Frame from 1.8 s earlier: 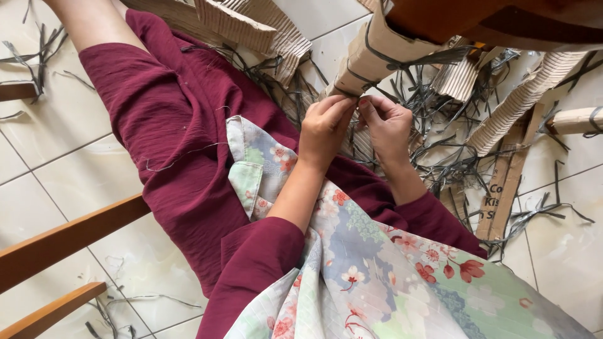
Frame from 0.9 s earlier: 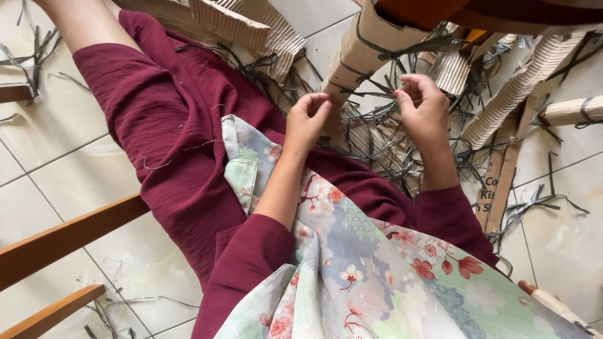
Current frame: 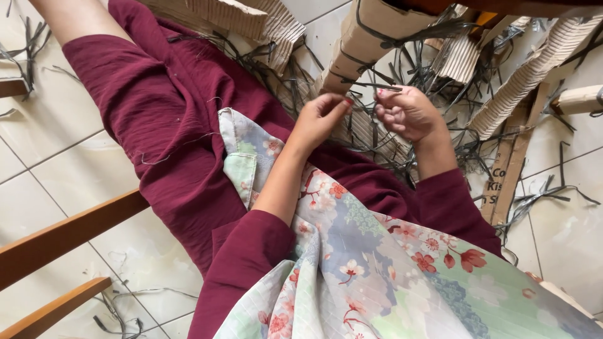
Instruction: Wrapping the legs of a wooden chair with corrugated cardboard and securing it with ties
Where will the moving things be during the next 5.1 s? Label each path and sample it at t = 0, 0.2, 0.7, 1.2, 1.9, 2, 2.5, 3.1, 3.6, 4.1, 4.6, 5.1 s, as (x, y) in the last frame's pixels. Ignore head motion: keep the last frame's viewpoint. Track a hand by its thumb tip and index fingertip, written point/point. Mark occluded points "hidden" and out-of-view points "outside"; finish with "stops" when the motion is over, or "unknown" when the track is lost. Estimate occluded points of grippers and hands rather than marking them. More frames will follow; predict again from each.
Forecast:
black plastic tie: hidden hidden hidden (405, 105) (460, 84) (461, 80) (368, 131) (389, 94) (350, 89) (339, 97) (336, 111) (342, 114)
left hand: (345, 106)/(351, 103) (366, 129)/(365, 129) (354, 130)/(354, 134) (351, 132)/(352, 128) (339, 107)/(343, 99) (343, 107)/(348, 97) (370, 137)/(369, 142) (321, 102)/(313, 74) (319, 91)/(298, 50) (318, 90)/(322, 86) (323, 111)/(323, 109) (332, 115)/(348, 109)
right hand: (381, 91)/(381, 96) (376, 89)/(372, 94) (439, 59)/(442, 64) (394, 118)/(392, 118) (487, 43)/(463, 47) (478, 55)/(468, 65) (362, 141)/(370, 118) (442, 74)/(434, 78) (382, 41)/(375, 51) (365, 82)/(364, 86) (347, 113)/(347, 109) (338, 125)/(339, 125)

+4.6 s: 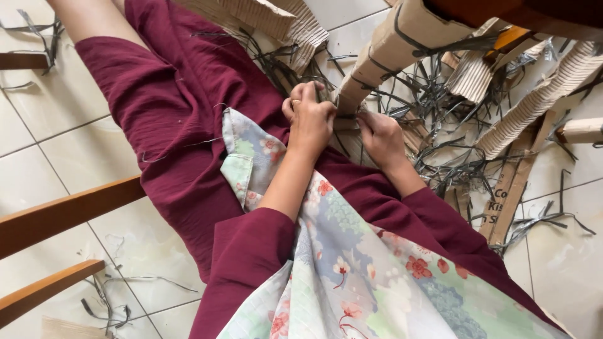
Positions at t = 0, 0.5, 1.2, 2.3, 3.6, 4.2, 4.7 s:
black plastic tie: (347, 116) (354, 119) (345, 108) (346, 98) (364, 99) (353, 111) (355, 106)
left hand: (334, 114)/(334, 112) (343, 119)/(360, 114) (343, 109)/(342, 97) (320, 91)/(330, 100) (360, 110)/(359, 104) (357, 108)/(353, 101) (355, 110)/(353, 104)
right hand: (358, 118)/(358, 115) (349, 129)/(350, 130) (353, 115)/(349, 115) (371, 91)/(373, 92) (383, 103)/(383, 101) (350, 129)/(347, 129) (356, 115)/(358, 117)

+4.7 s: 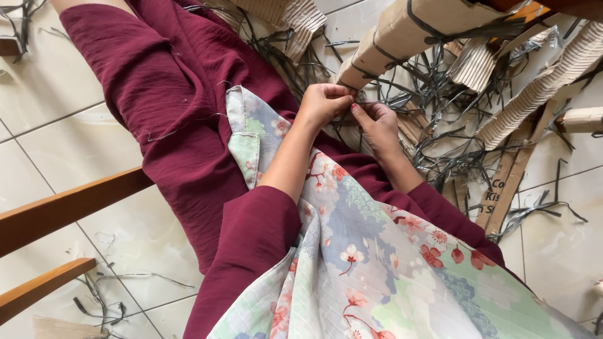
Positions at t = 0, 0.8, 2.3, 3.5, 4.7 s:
black plastic tie: (351, 96) (349, 93) (350, 87) stops
left hand: (351, 101)/(350, 94) (349, 104)/(348, 100) (338, 94)/(339, 92) (257, 70)/(243, 56) (323, 125)/(311, 111)
right hand: (353, 105)/(355, 107) (352, 94)/(354, 93) (369, 86)/(369, 92) (319, 129)/(314, 125) (328, 115)/(325, 111)

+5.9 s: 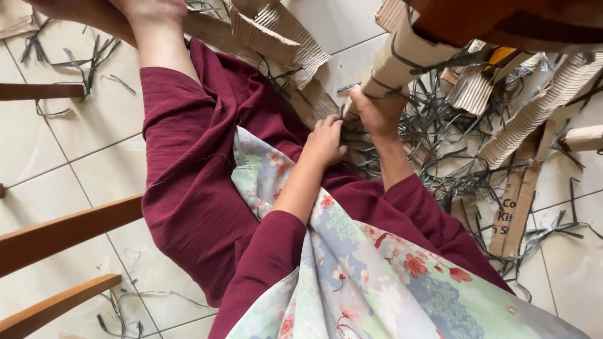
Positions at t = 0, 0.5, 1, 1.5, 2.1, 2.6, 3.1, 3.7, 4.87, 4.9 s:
wooden chair partly wrapped in cardboard: (490, 21) (525, 15) outside outside outside outside outside stops
corrugated cardboard strip: (470, 89) (470, 89) hidden hidden hidden hidden hidden (434, 120) (472, 133) (472, 133)
left hand: (346, 149)/(341, 123) (393, 186)/(398, 172) (368, 157)/(376, 148) (363, 157)/(371, 149) (362, 151)/(369, 143) (361, 150)/(371, 142) (357, 152)/(365, 143) (359, 152)/(365, 143) (355, 112)/(351, 103) (343, 94)/(338, 82)
right hand: (354, 91)/(365, 80) (378, 98)/(400, 81) (450, 105)/(473, 83) (475, 116)/(488, 94) (415, 102)/(425, 91) (372, 115)/(380, 95) (402, 107)/(419, 88) (385, 191)/(384, 179) (341, 136)/(368, 76) (341, 113)/(373, 53)

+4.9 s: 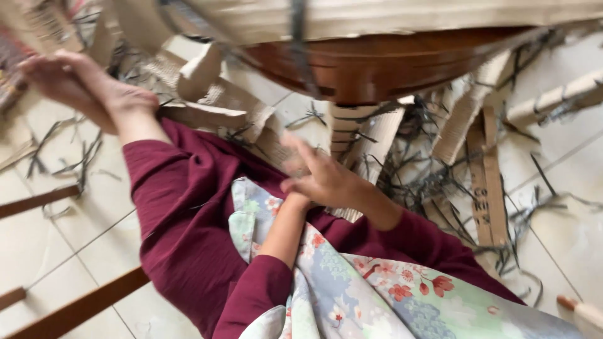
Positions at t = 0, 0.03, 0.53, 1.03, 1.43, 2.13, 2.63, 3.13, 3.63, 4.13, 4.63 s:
wooden chair partly wrapped in cardboard: (358, 38) (358, 38) (370, 8) outside (429, 7) (385, 8) outside (407, 2) (418, 46) (424, 48) (428, 71)
left hand: (308, 159)/(305, 151) (291, 147)/(286, 137) (18, 85)/(8, 81) (301, 151)/(299, 140) (271, 120)/(220, 103) (286, 145)/(268, 140) (308, 148)/(283, 124) (312, 151)/(290, 132) (326, 160)/(309, 135) (332, 161)/(316, 135) (337, 164)/(322, 134)
right hand: (278, 192)/(287, 137) (269, 175)/(283, 120) (290, 73)/(293, 35) (357, 90)/(367, 68) (431, 102)/(385, 109) (510, 75)/(482, 37) outside (460, 48)/(452, 20) (281, 165)/(305, 142) (303, 162)/(314, 148) (307, 165)/(320, 148)

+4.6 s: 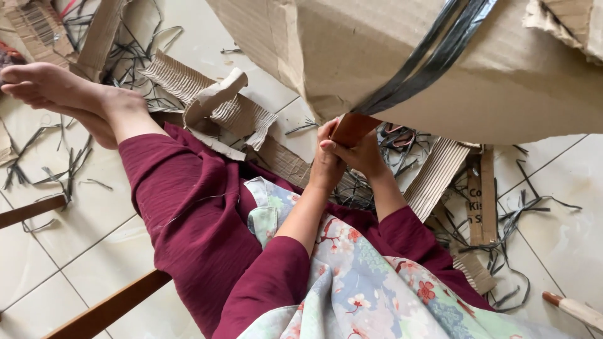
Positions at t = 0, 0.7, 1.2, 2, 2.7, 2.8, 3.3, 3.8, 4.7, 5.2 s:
wooden chair partly wrapped in cardboard: (433, 61) (437, 61) (459, 26) (402, 18) (365, 31) (358, 34) (347, 31) (333, 60) (336, 62) (294, 74)
left hand: (344, 150)/(334, 117) (342, 150)/(339, 113) outside (229, 54)/(262, 27) (263, 135)/(260, 128) (281, 159)/(276, 150) (294, 175)/(290, 169) (294, 188)/(286, 162) (294, 196)/(298, 171) (304, 192)/(303, 174)
right hand: (319, 146)/(332, 131) (327, 136)/(343, 131) (338, 125)/(353, 113) (329, 129)/(340, 116) (318, 123)/(329, 110) (315, 123)/(324, 110) (295, 122)/(309, 103) (340, 169)/(341, 153) (303, 151)/(311, 133) (283, 149)/(294, 121)

